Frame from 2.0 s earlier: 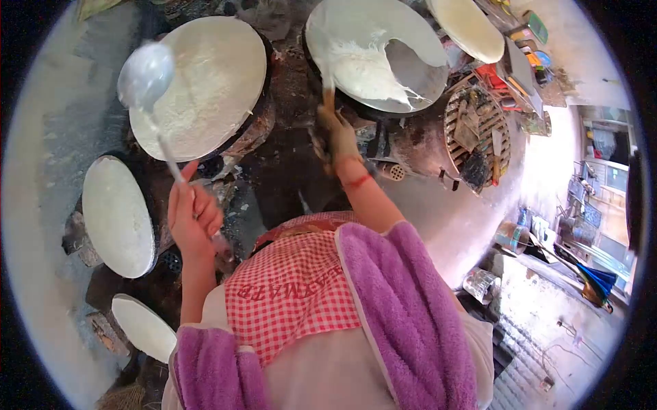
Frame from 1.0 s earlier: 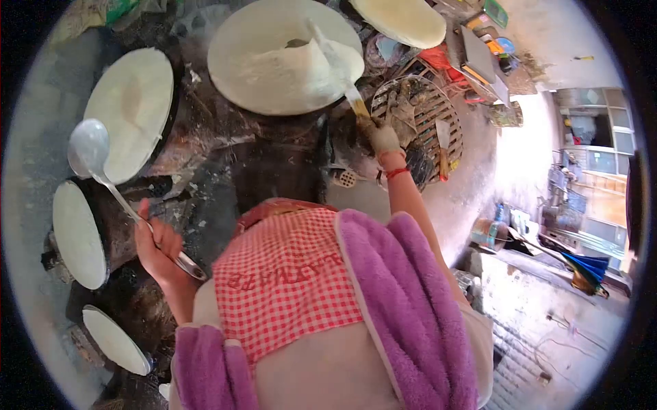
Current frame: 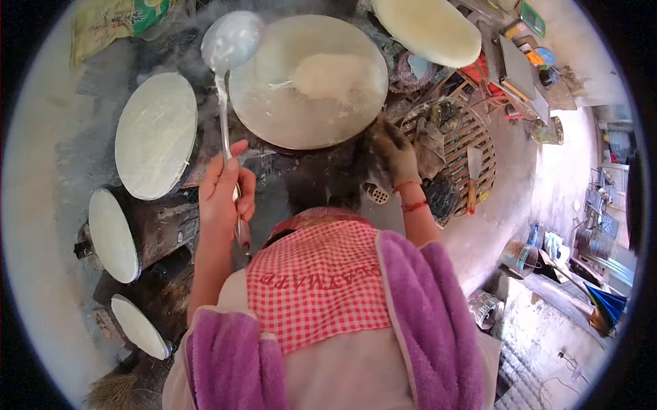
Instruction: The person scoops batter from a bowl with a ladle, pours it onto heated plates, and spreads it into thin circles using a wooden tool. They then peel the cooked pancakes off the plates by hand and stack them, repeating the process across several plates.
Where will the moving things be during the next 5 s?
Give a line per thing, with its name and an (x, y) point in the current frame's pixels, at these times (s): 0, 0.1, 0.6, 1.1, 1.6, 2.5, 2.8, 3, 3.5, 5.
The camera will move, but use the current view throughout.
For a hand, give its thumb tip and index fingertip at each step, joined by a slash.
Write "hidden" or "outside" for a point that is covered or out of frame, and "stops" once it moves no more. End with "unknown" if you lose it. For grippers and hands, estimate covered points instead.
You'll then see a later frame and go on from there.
metal ladle: (225, 128) (231, 120) (272, 162) (218, 176) (221, 363) outside outside outside outside (201, 320)
long wooden spreader: (354, 106) (343, 112) (307, 131) (313, 138) (216, 214) (96, 292) (94, 286) (97, 305) (100, 315) outside
thin round pancake: (140, 327) (140, 327) (140, 327) (140, 327) (140, 327) (140, 327) (140, 327) (140, 327) (138, 325) (408, 75)
left hand: (235, 158)/(246, 145) (234, 143)/(245, 132) (271, 153)/(278, 155) (212, 203)/(236, 178) (228, 366)/(228, 359) outside outside outside outside (209, 346)/(209, 326)
right hand: (369, 138)/(372, 124) (362, 136)/(366, 125) (322, 162)/(323, 147) (354, 161)/(351, 143) (272, 237)/(271, 232) (117, 301)/(115, 295) (111, 282)/(104, 273) (110, 296)/(106, 287) (110, 306)/(107, 300) (482, 24)/(479, 2)

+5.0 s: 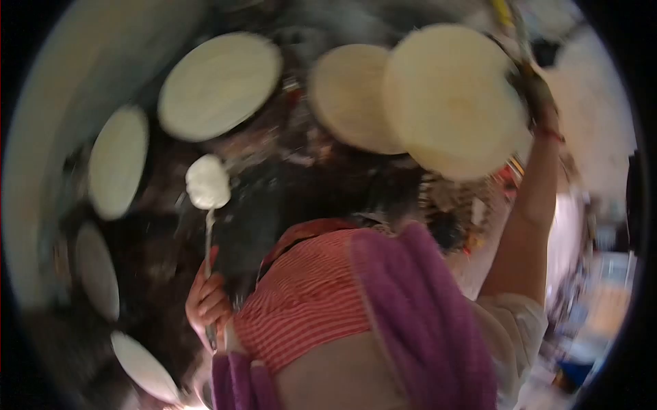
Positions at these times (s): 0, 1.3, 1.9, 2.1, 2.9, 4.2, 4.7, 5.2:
metal ladle: (208, 238) (89, 250) (83, 260) (76, 257) (133, 380) (128, 390) (119, 382) (110, 338)
long wooden spreader: (521, 41) (250, 90) (98, 230) (104, 221) (89, 251) (82, 236) (78, 246) (92, 273)
thin round pancake: (455, 100) (451, 84) (451, 84) (451, 84) hidden hidden hidden hidden
left hand: (201, 276)/(214, 250) (87, 267)/(92, 244) (87, 264)/(89, 258) (78, 262)/(79, 256) (137, 372)/(137, 372) (128, 377)/(128, 379) (121, 373)/(122, 374) (123, 340)/(120, 342)
right hand: (513, 75)/(513, 64) (264, 115)/(258, 90) (114, 240)/(115, 231) (123, 229)/(119, 220) (99, 253)/(95, 243) (85, 230)/(87, 228) (81, 234)/(80, 235) (91, 249)/(90, 248)

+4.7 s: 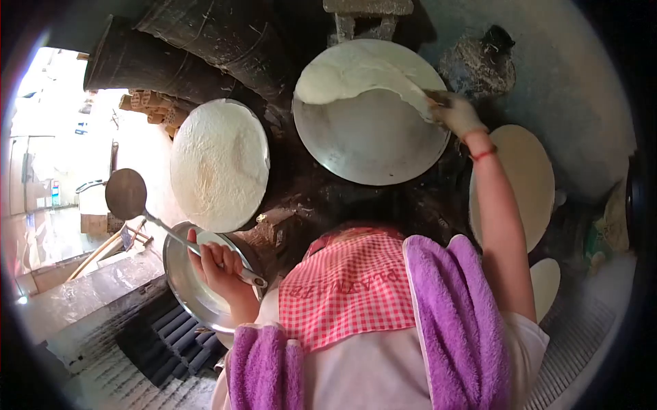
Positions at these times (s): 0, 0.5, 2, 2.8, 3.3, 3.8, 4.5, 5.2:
metal ladle: (174, 235) (240, 145) (191, 252) (230, 259) (188, 264) (232, 229) (344, 228) (171, 307)
long wooden spreader: (406, 84) (359, 113) (376, 185) (411, 145) (432, 164) (399, 145) (366, 183) (323, 194)
left hand: (201, 247)/(193, 230) (249, 186)/(240, 170) (204, 273)/(210, 257) (242, 285)/(252, 262) (213, 285)/(212, 269) (246, 261)/(249, 242) (346, 227)/(362, 221) (178, 326)/(179, 308)
right hand: (433, 110)/(425, 96) (411, 140)/(408, 126) (382, 233)/(377, 235) (421, 192)/(419, 176) (423, 197)/(428, 183) (413, 181)/(417, 163) (390, 228)/(387, 213) (358, 246)/(358, 230)

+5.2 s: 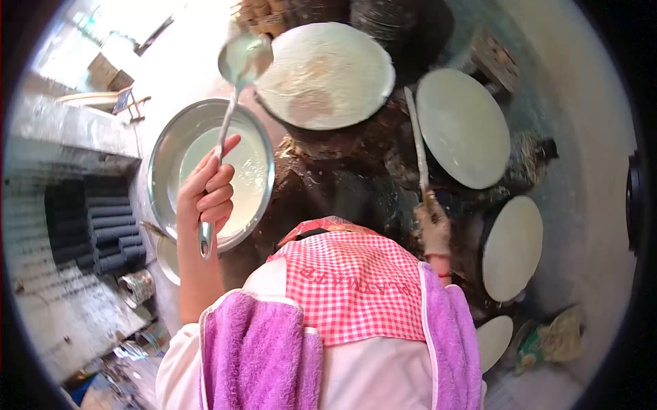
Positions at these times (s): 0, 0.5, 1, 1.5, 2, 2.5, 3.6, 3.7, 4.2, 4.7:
metal ladle: (225, 128) (183, 194) (186, 158) (286, 84) (275, 91) (225, 86) (152, 169) (135, 174) (152, 199) (172, 172)
long wooden spreader: (419, 149) (283, 84) (286, 102) (362, 83) (316, 84) (365, 74) (325, 89) (312, 90) (230, 66) (420, 122)
left hand: (208, 159)/(233, 138) (178, 213)/(190, 200) (174, 179)/(192, 169) (288, 95)/(299, 93) (275, 98)/(289, 96) (209, 105)/(237, 95) (140, 203)/(161, 187) (128, 214)/(144, 193) (141, 224)/(156, 208) (157, 194)/(176, 181)
right hand: (420, 206)/(424, 195) (312, 125)/(308, 108) (308, 143)/(309, 127) (372, 130)/(375, 119) (343, 125)/(343, 112) (374, 118)/(377, 108) (321, 145)/(323, 137) (310, 146)/(311, 137) (242, 101)/(247, 94) (381, 127)/(392, 124)

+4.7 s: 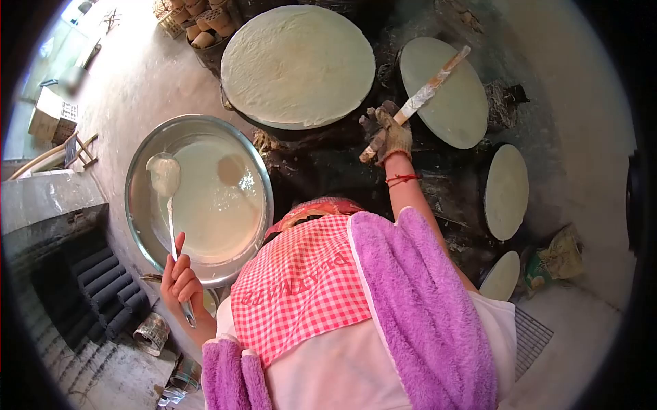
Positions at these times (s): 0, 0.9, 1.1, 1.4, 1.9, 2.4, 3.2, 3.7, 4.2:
metal ladle: (171, 225) (184, 263) (184, 271) (188, 264) (199, 213) (290, 222) hidden outside hidden
long wooden spreader: (418, 100) (213, 121) (216, 101) outside outside (599, 251) outside outside outside
thin round pancake: (298, 68) (298, 68) (298, 68) (297, 33) outside (536, 187) outside outside outside
left hand: (166, 257)/(181, 235) (188, 290)/(196, 265) (189, 294)/(194, 272) (191, 290)/(198, 266) (206, 261)/(216, 231) (256, 262)/(283, 243) unknown
right hand: (380, 112)/(388, 106) (274, 124)/(264, 102) (275, 104)/(265, 89) (298, 19)/(285, 1) outside (585, 244)/(583, 235) outside outside outside

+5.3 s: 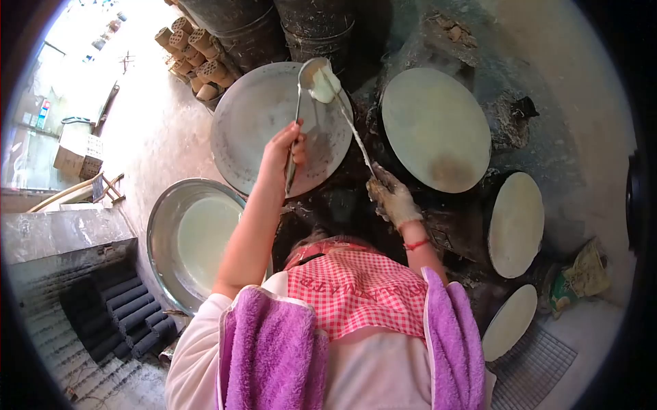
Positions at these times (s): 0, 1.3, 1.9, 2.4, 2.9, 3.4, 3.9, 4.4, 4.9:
metal ladle: (298, 113) (186, 278) (200, 296) (192, 287) (192, 288) (185, 252) (221, 209) (256, 228) (187, 304)
long wooden spreader: (354, 133) (320, 115) (281, 132) (299, 104) (271, 91) (256, 140) (263, 157) (368, 166) (284, 206)
left hand: (294, 126)/(299, 121) (202, 281)/(201, 276) (213, 294)/(211, 289) (200, 287)/(200, 281) (202, 290)/(202, 283) (198, 263)/(198, 255) (244, 251)/(223, 233) (260, 270)/(250, 247) (198, 312)/(202, 300)
right hand: (372, 184)/(372, 169) (324, 136)/(322, 131) (319, 152)/(312, 143) (330, 121)/(320, 110) (318, 108)/(311, 99) (305, 142)/(294, 133) (319, 166)/(307, 156) (357, 232)/(364, 217) (302, 235)/(300, 238)

